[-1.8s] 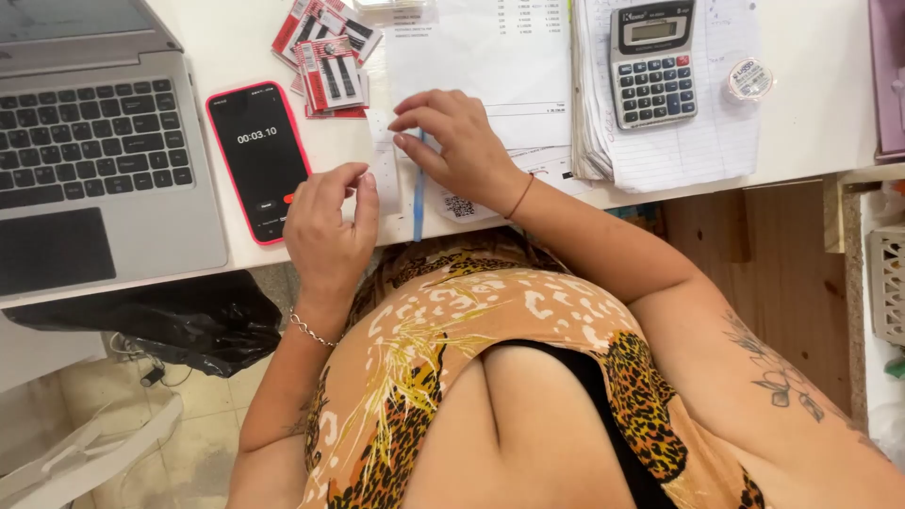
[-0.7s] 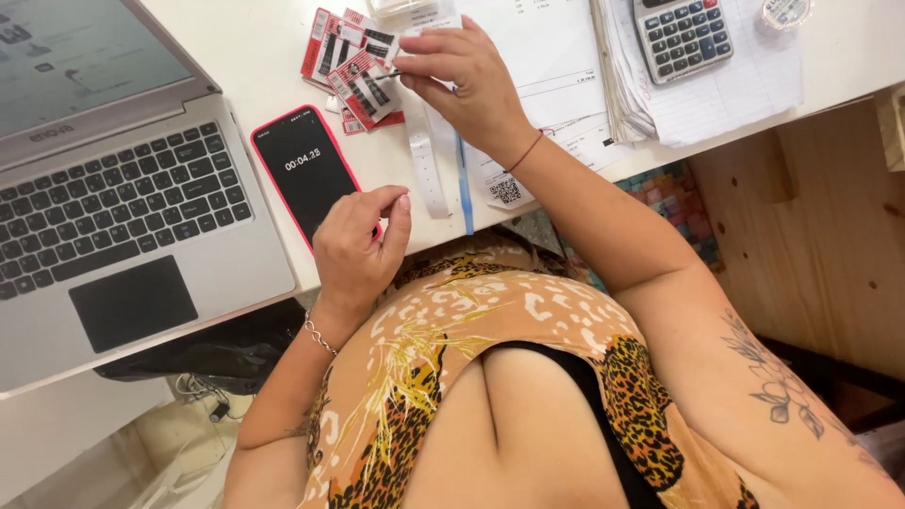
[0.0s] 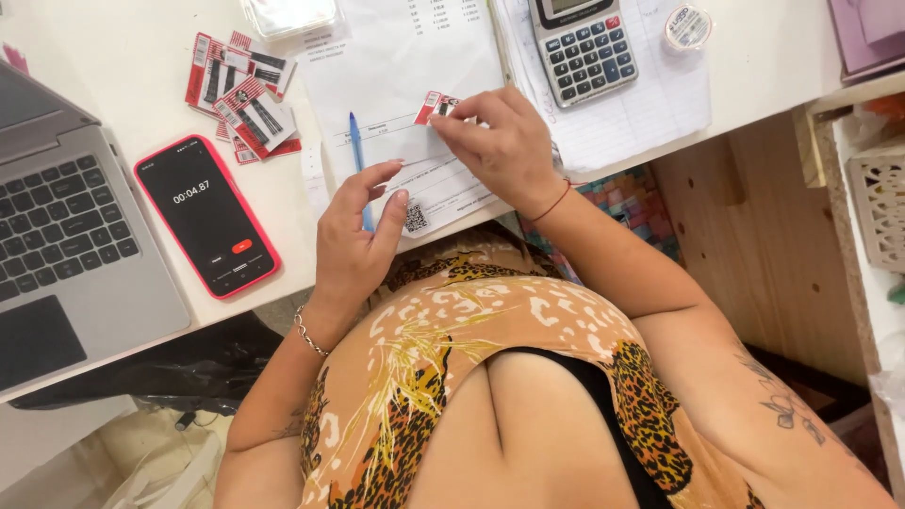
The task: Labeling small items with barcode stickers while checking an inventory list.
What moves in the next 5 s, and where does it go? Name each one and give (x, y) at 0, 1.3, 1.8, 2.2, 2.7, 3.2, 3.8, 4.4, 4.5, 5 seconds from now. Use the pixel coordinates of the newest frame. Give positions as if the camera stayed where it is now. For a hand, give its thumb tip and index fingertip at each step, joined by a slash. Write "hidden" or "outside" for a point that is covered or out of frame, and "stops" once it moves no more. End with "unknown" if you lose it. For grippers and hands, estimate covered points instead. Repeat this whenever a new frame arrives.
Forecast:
blue ballpoint pen: (361, 170) (361, 170) (361, 170) (385, 214) (374, 192) (400, 57) (368, 26) (367, 127) (376, 132) (435, 99)
white sticker label strip: (315, 181) (344, 163) (319, 168) (306, 169) (294, 165) (308, 157) (315, 154) (356, 148) (365, 143) (404, 138)
left hand: (401, 197)/(397, 166) (331, 183)/(324, 166) (313, 192)/(320, 172) (309, 197)/(307, 173) (299, 194)/(291, 165) (321, 191)/(308, 156) (327, 189)/(315, 155) (368, 184)/(359, 149) (376, 181)/(366, 144) (415, 174)/(403, 136)
right hand: (439, 123)/(434, 119) (406, 196)/(402, 187) (376, 182)/(359, 177) (388, 180)/(381, 182) (402, 179)/(397, 175) (439, 91)/(432, 60) (426, 59)/(391, 21) (409, 166)/(403, 129) (421, 171)/(413, 136) (468, 164)/(457, 139)

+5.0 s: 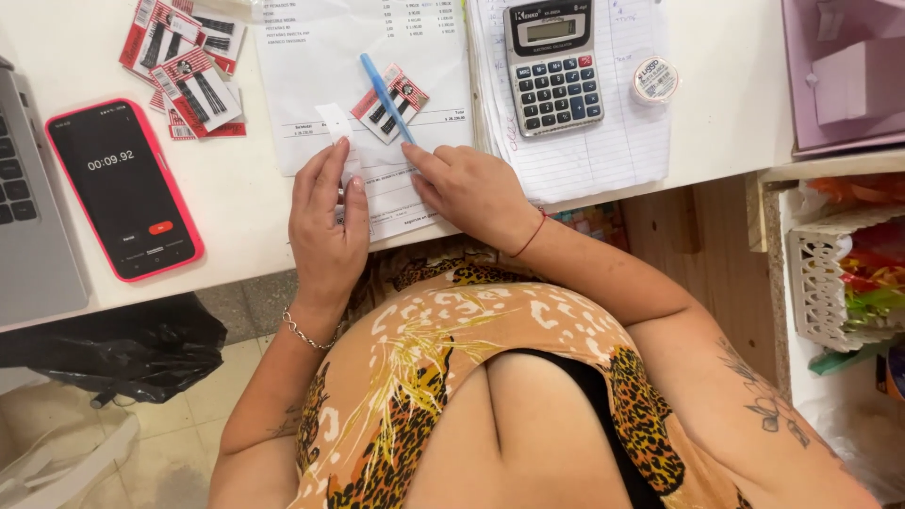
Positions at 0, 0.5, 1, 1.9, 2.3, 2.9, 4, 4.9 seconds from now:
blue ballpoint pen: (389, 105) (334, 104) stops
white sticker label strip: (342, 140) (296, 123) (306, 138) (443, 139) (439, 156) (444, 157) (451, 152) (444, 128)
silver desk calculator: (554, 68) (554, 68) (554, 68) (554, 68) (546, 68) (531, 76) stops
left hand: (350, 179)/(342, 138) (307, 169)/(294, 125) (315, 182)/(304, 134) (435, 184)/(444, 142) (451, 170)/(443, 122) (454, 178)/(443, 129) (453, 177)/(447, 131) (438, 170)/(449, 141)
right hand: (416, 177)/(407, 150) (361, 179)/(351, 145) (360, 156)/(361, 115) (478, 144)/(477, 109) (507, 132)/(577, 47) (494, 141)/(567, 63) (536, 110)/(577, 56) (498, 124)/(546, 57)

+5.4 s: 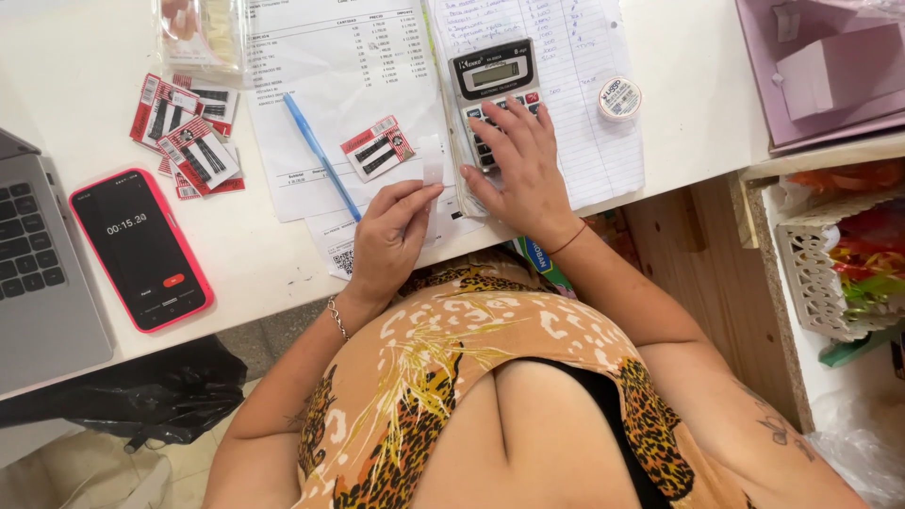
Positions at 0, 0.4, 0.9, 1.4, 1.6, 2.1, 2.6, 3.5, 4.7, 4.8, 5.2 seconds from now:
red and white hairpin card: (199, 156) (199, 156) (199, 156) (199, 156) (199, 156) (199, 156) (202, 150) (308, 184) (358, 186) (354, 185) (343, 183)
white sticker label strip: (431, 167) (404, 159) (375, 161) (362, 203) (329, 214) (233, 212) (184, 238) stops
left hand: (427, 205)/(439, 187) (412, 194)/(422, 173) (402, 193)/(398, 161) (353, 203)/(328, 171) (341, 210)/(309, 177) (320, 206)/(295, 173) (231, 179)/(200, 145) (295, 184)/(282, 150) (320, 178)/(325, 169) (321, 177)/(325, 169) (312, 172)/(312, 163)
right hand: (464, 166)/(473, 124) (436, 179)/(429, 165) (419, 188)/(403, 162) (424, 200)/(409, 182) (407, 215)/(401, 202) (353, 211)/(370, 202) (338, 212)/(371, 205) (340, 190)/(338, 170) (387, 166)/(387, 134) (381, 163)/(378, 133) (358, 167)/(359, 131)

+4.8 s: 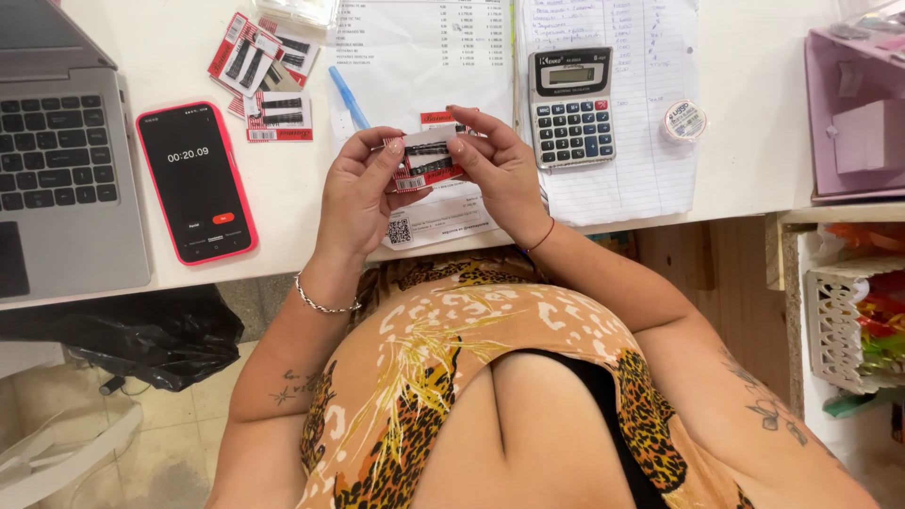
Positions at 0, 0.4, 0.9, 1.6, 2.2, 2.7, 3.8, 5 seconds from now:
red and white hairpin card: (424, 158) (416, 154) (402, 150) (445, 135) (439, 150) (427, 142) (374, 159) (377, 153)
blue ballpoint pen: (356, 115) (356, 115) (356, 115) (356, 115) (356, 115) (356, 115) (406, 128) (484, 208)
white sticker label strip: (344, 129) (344, 129) (344, 129) (344, 129) (344, 129) (344, 129) (344, 129) (323, 131)
left hand: (395, 144)/(397, 137) (386, 138)/(385, 129) (372, 133)/(363, 121) (408, 159)/(405, 128) (408, 161)/(414, 147) (423, 152)/(416, 133) (357, 149)/(341, 104) (321, 135)/(299, 93)
right hand: (454, 142)/(455, 113) (434, 141)/(440, 106) (430, 145)/(423, 124) (458, 152)/(450, 155) (447, 170)/(447, 180) (441, 167)/(445, 180) (432, 183)/(455, 185) (442, 179)/(442, 176)

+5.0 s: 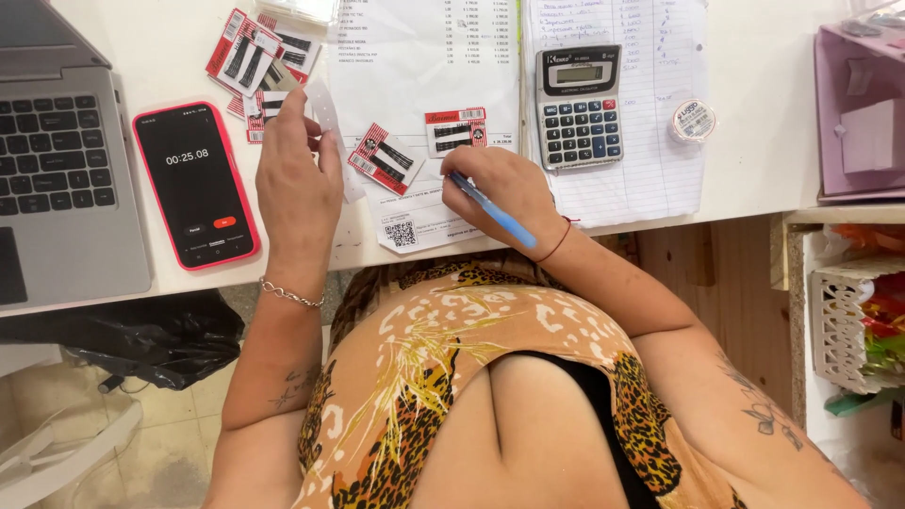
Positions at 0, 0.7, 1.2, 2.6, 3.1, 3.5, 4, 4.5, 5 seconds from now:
blue ballpoint pen: (492, 209) (483, 217) (478, 211) (477, 227) (482, 239) (504, 181) (502, 207) (504, 209) (501, 160)
white sticker label strip: (331, 134) (412, 163) (409, 157) (422, 184) (430, 194) (444, 208) (440, 208) (439, 206) (441, 198)
left hand: (326, 136)/(303, 93) (410, 175)/(378, 128) (406, 170)/(402, 137) (423, 210)/(408, 175) (432, 222)/(419, 182) (443, 257)/(420, 186) (431, 271)/(418, 190) (423, 268)/(416, 190) (424, 264)/(413, 189)
right hand: (450, 180)/(449, 177) (429, 179)/(444, 174) (429, 172)/(445, 171) (449, 206)/(456, 194) (446, 218)/(458, 204) (453, 158)/(429, 165) (435, 167)/(440, 180) (446, 161)/(446, 182) (445, 178)/(440, 168)

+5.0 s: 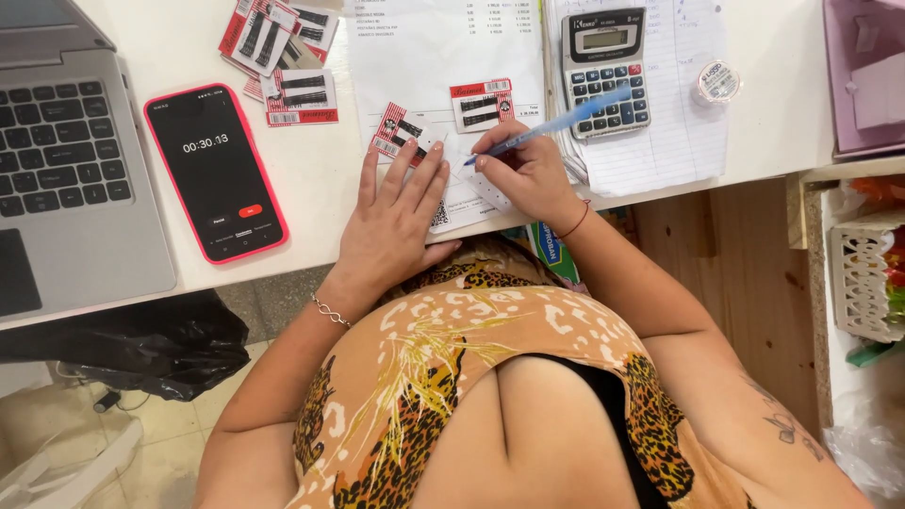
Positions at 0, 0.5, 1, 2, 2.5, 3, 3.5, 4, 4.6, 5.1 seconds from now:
blue ballpoint pen: (547, 127) (538, 145) (534, 148) (538, 150) (537, 150) (484, 75) (472, 88) stops
white sticker label strip: (474, 175) (461, 163) (459, 161) (458, 160) (458, 160) (473, 175) (453, 161) (442, 149) (462, 154) (468, 135)
left hand: (459, 245)/(447, 166) (458, 242)/(450, 167) (460, 240)/(451, 166) (461, 239)/(452, 166) (463, 239)/(452, 166) (459, 163)/(420, 118) (443, 163)/(416, 124) (441, 172)/(422, 139) (460, 166)/(463, 152) (455, 131)/(460, 123)
right hand: (480, 153)/(475, 143) (471, 163)/(472, 157) (467, 166)/(470, 160) (472, 163)/(473, 157) (473, 159)/(475, 155) (477, 144)/(510, 157) (478, 186)/(481, 172) (458, 163)/(453, 144) (487, 140)/(488, 138) (469, 137)/(475, 107)

